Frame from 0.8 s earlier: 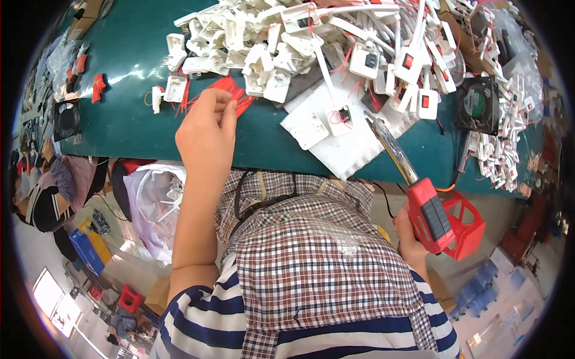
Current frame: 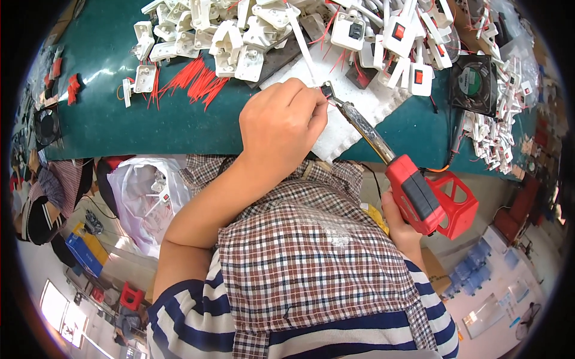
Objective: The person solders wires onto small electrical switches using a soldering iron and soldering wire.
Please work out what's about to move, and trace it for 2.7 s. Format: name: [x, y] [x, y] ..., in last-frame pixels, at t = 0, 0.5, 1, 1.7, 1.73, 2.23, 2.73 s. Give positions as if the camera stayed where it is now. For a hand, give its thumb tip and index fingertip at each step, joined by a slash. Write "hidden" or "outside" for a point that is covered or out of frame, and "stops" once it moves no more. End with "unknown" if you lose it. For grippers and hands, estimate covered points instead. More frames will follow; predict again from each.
red soldering gun: [412, 188] [410, 187] [414, 190] [415, 193] [415, 192] [414, 192] [429, 199]
short red wire: [319, 88] [318, 89] [322, 91] [330, 98] stops
right hand: [379, 198]/[387, 189] [380, 195]/[386, 186] [381, 197]/[389, 190] [382, 198]/[390, 192] [382, 197]/[390, 192] [382, 196]/[390, 191] [392, 196]/[399, 190]

